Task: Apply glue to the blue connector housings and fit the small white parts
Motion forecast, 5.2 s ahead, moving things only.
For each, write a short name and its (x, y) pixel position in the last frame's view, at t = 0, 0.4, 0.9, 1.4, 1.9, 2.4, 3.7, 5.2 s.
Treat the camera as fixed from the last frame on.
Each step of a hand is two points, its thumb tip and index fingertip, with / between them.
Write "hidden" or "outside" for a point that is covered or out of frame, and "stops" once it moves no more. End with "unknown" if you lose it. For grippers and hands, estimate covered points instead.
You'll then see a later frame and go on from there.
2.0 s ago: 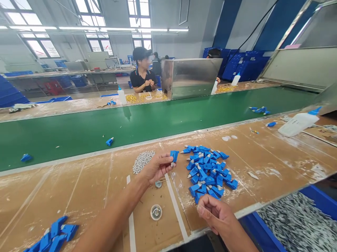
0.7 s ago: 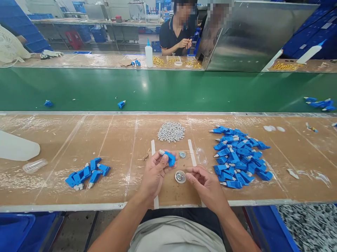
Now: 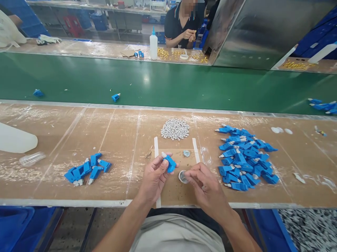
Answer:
blue connector housing: (170, 164) (183, 177) (186, 181) (185, 181) (169, 170) (163, 169) (179, 179) (184, 190)
thin wooden glue stick: (189, 175) (196, 172) (192, 172) (191, 174) (187, 168) hidden hidden hidden
small white part: hidden hidden hidden hidden hidden hidden (195, 170) (191, 183)
left hand: (170, 160)/(172, 155) (182, 173)/(189, 172) (186, 176)/(193, 174) (186, 175)/(192, 174) (167, 167)/(173, 163) (161, 165)/(166, 161) (178, 169)/(187, 175) (186, 180)/(185, 189)
right hand: (191, 176)/(185, 177) (209, 169)/(205, 168) (203, 171)/(198, 170) (200, 176)/(194, 177) (195, 169)/(188, 168) (180, 139)/(177, 144) (196, 171)/(193, 172) (199, 184)/(190, 185)

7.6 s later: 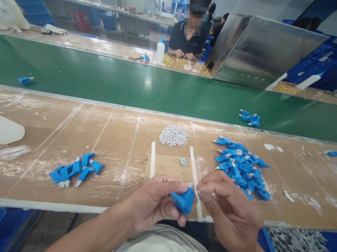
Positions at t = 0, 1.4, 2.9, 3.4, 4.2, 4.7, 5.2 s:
blue connector housing: hidden hidden (161, 77) (162, 63) stops
bunch of blue connector housings: (250, 118) (250, 118) (250, 118) (218, 101) (242, 112) hidden hidden
blue connector housing: hidden hidden hidden hidden (220, 86) (214, 93) (256, 113)
blue connector housing: hidden hidden hidden hidden (213, 101) (203, 108) (224, 120)
left hand: (186, 185)/(190, 203) (202, 188)/(202, 203) (163, 94)/(159, 94) (163, 115)/(162, 119) (199, 115)/(194, 121) (199, 112)/(203, 111) (226, 121)/(226, 122)
right hand: (203, 194)/(201, 194) (205, 192)/(205, 192) (250, 143)/(245, 153) (206, 105)/(213, 103) (224, 124)/(222, 120) (203, 101)/(203, 98) (237, 122)/(232, 120)

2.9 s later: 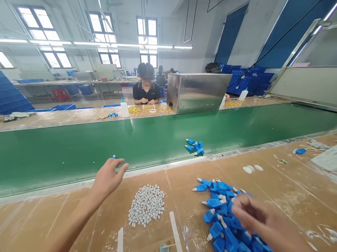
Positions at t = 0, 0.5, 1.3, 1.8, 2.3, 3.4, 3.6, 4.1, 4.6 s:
blue connector housing: (114, 158) (102, 158) stops
blue connector housing: hidden hidden hidden hidden hidden (256, 202) (275, 211) outside outside
bunch of blue connector housings: (195, 147) (187, 147) (208, 167) hidden hidden hidden hidden hidden hidden
blue connector housing: hidden hidden (179, 138) (178, 141) (218, 162) hidden hidden hidden hidden
blue connector housing: hidden hidden (179, 153) (175, 156) (198, 167) hidden hidden hidden hidden
left hand: (128, 164)/(125, 162) (128, 195)/(131, 195) (170, 174)/(168, 181) (175, 160)/(179, 156) (202, 166)/(203, 164) outside outside outside outside
right hand: (229, 205)/(233, 216) (181, 147)/(186, 141) (202, 167)/(200, 161) (176, 144)/(175, 141) (213, 161)/(208, 159) (255, 195)/(252, 192) (280, 205)/(268, 205) outside outside

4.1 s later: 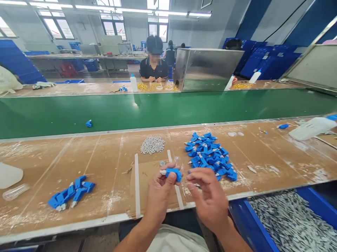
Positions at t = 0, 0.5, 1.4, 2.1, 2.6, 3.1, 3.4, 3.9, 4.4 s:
blue connector housing: (173, 174) (156, 184) (166, 192) (174, 199) (173, 201) (156, 198) (159, 196) (160, 196) (176, 193)
thin wooden glue stick: hidden (159, 176) (166, 174) (155, 174) (154, 177) (164, 163) hidden hidden hidden
small white part: hidden hidden hidden hidden hidden hidden hidden (160, 152) (158, 165)
left hand: (173, 172)/(172, 165) (145, 174)/(147, 168) (147, 176)/(155, 176) (151, 178)/(160, 179) (150, 179)/(158, 181) (136, 177)/(143, 175) (137, 178)/(142, 175) (137, 176)/(143, 174) (149, 168)/(157, 172)
right hand: (194, 182)/(193, 174) (158, 181)/(158, 177) (171, 170)/(169, 171) (162, 173)/(157, 172) (161, 176)/(155, 176) (166, 164)/(164, 162) (161, 153)/(162, 155) (159, 153)/(160, 156) (157, 164)/(159, 169)

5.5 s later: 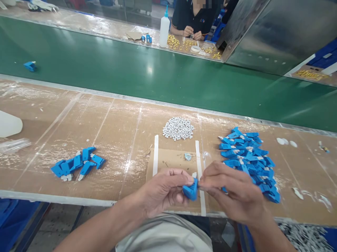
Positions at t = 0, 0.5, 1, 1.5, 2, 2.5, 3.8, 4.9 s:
blue connector housing: (191, 189) (197, 181) (130, 123) (62, 65) stops
blue connector housing: hidden hidden hidden hidden (188, 151) (164, 161) (184, 182) (167, 173)
thin wooden glue stick: hidden hidden hidden hidden (196, 171) (187, 179) (194, 175) hidden
left hand: (195, 178)/(192, 187) (205, 176)/(198, 185) (209, 85)/(207, 83) (230, 145)/(232, 140) (197, 158)/(192, 151) (167, 155)/(173, 156) (186, 173)/(192, 183) (167, 166)/(175, 168)
right hand: (203, 187)/(197, 187) (199, 179)/(206, 176) (234, 183)/(232, 191) (250, 182)/(245, 190) (198, 178)/(194, 175) (190, 180)/(183, 180) (205, 175)/(200, 177) (194, 146)/(191, 146)

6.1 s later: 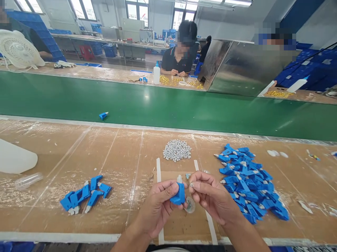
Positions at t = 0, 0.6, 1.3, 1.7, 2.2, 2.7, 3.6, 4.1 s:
blue connector housing: (179, 194) (179, 201) (180, 204) (187, 205) (196, 215) (191, 213) (171, 127) (164, 113)
small white part: (191, 185) (198, 194) (212, 199) (213, 200) (205, 207) (199, 207) hidden hidden
left hand: (178, 183)/(186, 189) (179, 189)/(185, 194) (180, 192)/(180, 199) (186, 193)/(188, 200) (199, 203)/(203, 212) (196, 201)/(195, 208) (176, 131)/(174, 132) (220, 151)/(223, 150)
right hand: (193, 183)/(192, 185) (199, 192)/(197, 197) (214, 198)/(211, 203) (215, 199)/(212, 203) (211, 209)/(208, 210) (211, 210)/(198, 211) (221, 193)/(219, 200) (252, 206)/(248, 216)

